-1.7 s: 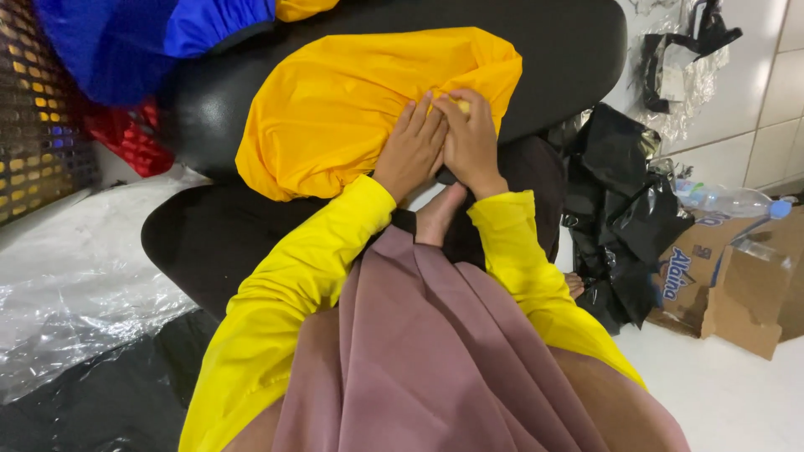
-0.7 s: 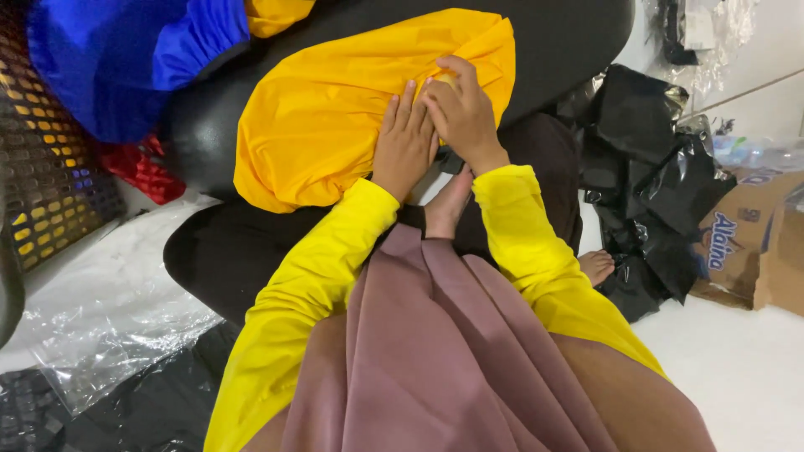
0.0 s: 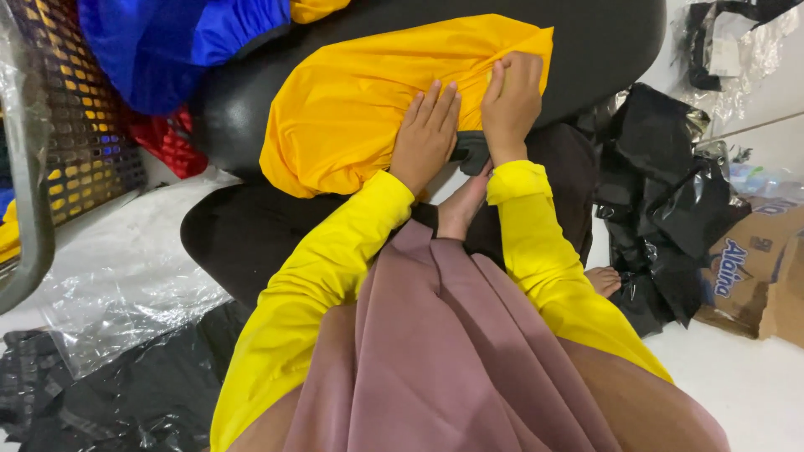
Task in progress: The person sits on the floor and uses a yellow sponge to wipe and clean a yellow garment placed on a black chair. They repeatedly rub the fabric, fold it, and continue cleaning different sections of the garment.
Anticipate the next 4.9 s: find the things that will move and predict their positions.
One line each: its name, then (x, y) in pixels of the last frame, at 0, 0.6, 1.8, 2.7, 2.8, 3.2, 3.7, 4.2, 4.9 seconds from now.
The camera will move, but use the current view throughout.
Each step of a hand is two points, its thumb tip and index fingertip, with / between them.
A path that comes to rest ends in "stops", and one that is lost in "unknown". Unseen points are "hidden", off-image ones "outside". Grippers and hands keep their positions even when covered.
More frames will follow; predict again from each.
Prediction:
yellow garment with grey trim: (396, 98) (410, 100) (435, 75) (466, 60) (461, 57) (421, 82) (432, 71) (435, 70) (445, 73)
yellow sponge: hidden hidden hidden (376, 57) (372, 102) (396, 29) (440, 10) (515, 18) (579, 61)
left hand: (456, 129)/(461, 95) (326, 145)/(262, 125) (450, 149)/(458, 122) (451, 148)/(457, 114) (452, 148)/(457, 113) (451, 151)/(463, 118) (433, 142)/(456, 119) (434, 146)/(455, 114) (463, 155)/(454, 119)
right hand: (501, 63)/(502, 69) (479, 69)/(498, 64) (455, 76)/(491, 59) (359, 56)/(351, 33) (355, 103)/(345, 84) (383, 26)/(379, 5) (430, 4)/outside (511, 12)/outside (600, 54)/(630, 28)

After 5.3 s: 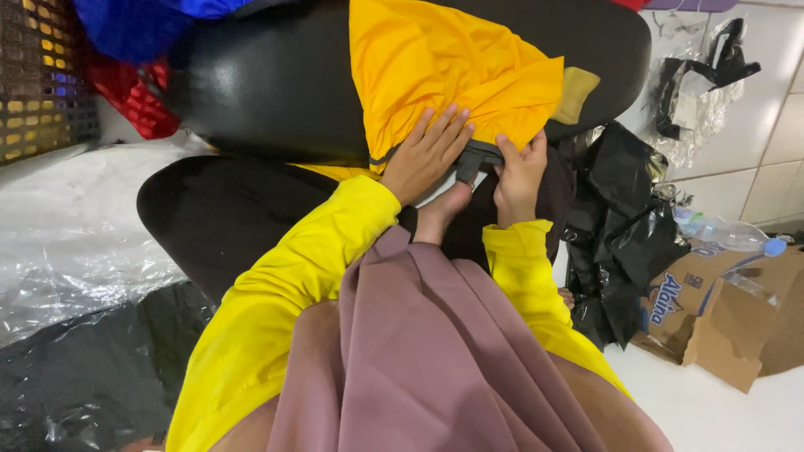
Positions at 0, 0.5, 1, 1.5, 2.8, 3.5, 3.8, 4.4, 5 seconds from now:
yellow garment with grey trim: (450, 78) (420, 71) (421, 71) (456, 85) (429, 84) (433, 82) (440, 66) (450, 73) (433, 87)
yellow sponge: (574, 95) (574, 95) (574, 95) (574, 95) (574, 95) (576, 85) (433, 116) (414, 100) (458, 93)
left hand: (461, 148)/(475, 126) (458, 158)/(463, 149) (477, 177)/(470, 115) (446, 187)/(467, 130) (435, 128)/(408, 75) (453, 121)/(416, 68) (439, 121)/(403, 76) (450, 129)/(422, 76) (457, 141)/(413, 76)
right hand: (498, 131)/(537, 113) (463, 115)/(456, 82) (490, 120)/(482, 106) (472, 145)/(518, 103) (419, 127)/(400, 111) (557, 87)/(579, 63) (423, 126)/(421, 95) (410, 93)/(406, 73) (460, 98)/(456, 75)

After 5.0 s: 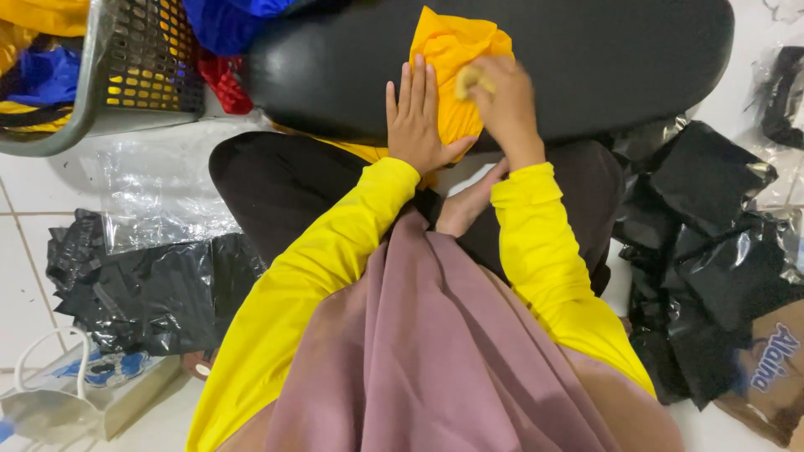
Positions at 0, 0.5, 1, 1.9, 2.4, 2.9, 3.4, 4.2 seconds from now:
yellow garment with grey trim: (452, 78) (450, 82) (451, 73) (417, 166) (411, 199) (499, 285) (501, 229) (543, 333)
yellow sponge: (471, 82) (455, 71) (440, 83) (461, 207) (478, 370) outside (758, 231) (606, 407)
left hand: (478, 132)/(432, 67) (472, 132)/(418, 73) (448, 128)/(402, 88) (348, 234)/(279, 159) (358, 304)/(345, 221) (440, 363)/(413, 325) (468, 301)/(448, 246) (510, 424)/(529, 352)
right hand: (476, 88)/(471, 65) (457, 80)/(458, 58) (434, 93)/(450, 71) (476, 195)/(482, 174) (483, 370)/(497, 309) outside/(658, 402) (740, 204)/(779, 181) (595, 399)/(591, 362)

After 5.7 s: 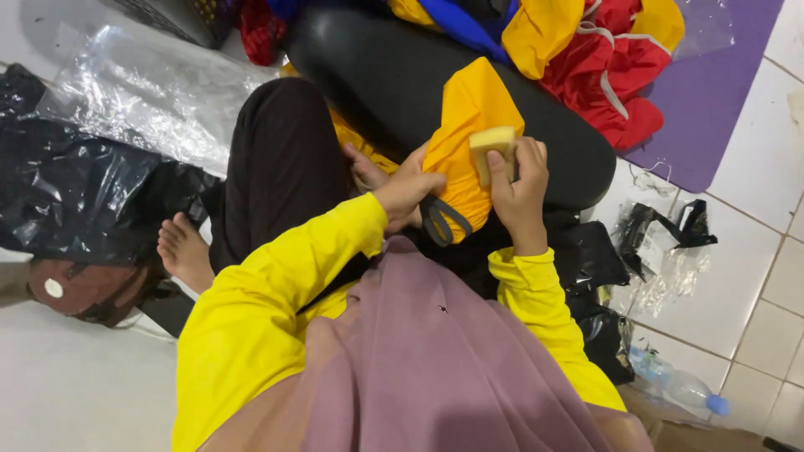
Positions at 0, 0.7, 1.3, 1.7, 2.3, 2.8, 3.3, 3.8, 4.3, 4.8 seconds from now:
yellow garment with grey trim: (467, 144) (458, 102) (450, 97) (458, 90) (446, 103) (451, 102) (451, 101) (455, 105) (488, 108) (435, 153)
yellow sponge: (494, 152) (488, 78) (490, 92) (428, 116) (457, 65) (483, 107) (473, 91) (528, 141) stops
left hand: (448, 184)/(459, 135) (446, 130)/(445, 108) (436, 133)/(439, 89) (439, 146)/(421, 94) (438, 155)/(423, 99) (438, 156)/(423, 99) (439, 158)/(424, 101) (449, 137)/(420, 72) (444, 126)/(449, 123) (415, 140)/(427, 135)
right hand: (497, 149)/(502, 163) (497, 71)/(499, 68) (495, 85)/(502, 78) (422, 118)/(440, 125) (450, 61)/(461, 66) (479, 108)/(486, 119) (465, 89)/(476, 98) (508, 147)/(520, 146) (476, 133)/(500, 108) (429, 170)/(443, 152)

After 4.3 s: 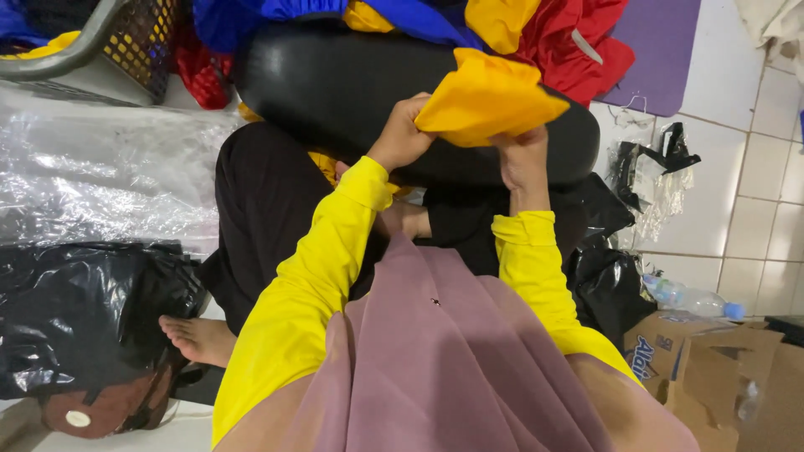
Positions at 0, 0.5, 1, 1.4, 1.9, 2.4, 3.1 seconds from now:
yellow garment with grey trim: (490, 100) (436, 154) (453, 108) (438, 113) (424, 114) (417, 111) (416, 114)
clear plastic bag: (107, 178) (107, 178) (107, 178) (107, 178) (107, 178) (122, 178) (149, 225)
left hand: (444, 126)/(450, 124) (412, 146)/(422, 137) (455, 126)/(460, 99) (453, 133)/(450, 93) (417, 107)/(418, 76) (173, 187)/(134, 191) (41, 187)/(33, 196)
right hand: (484, 129)/(506, 100) (434, 173)/(444, 150) (472, 120)/(461, 141) (467, 109)/(476, 87) (441, 108)/(438, 86) (441, 107)/(439, 86) (424, 110)/(440, 91)

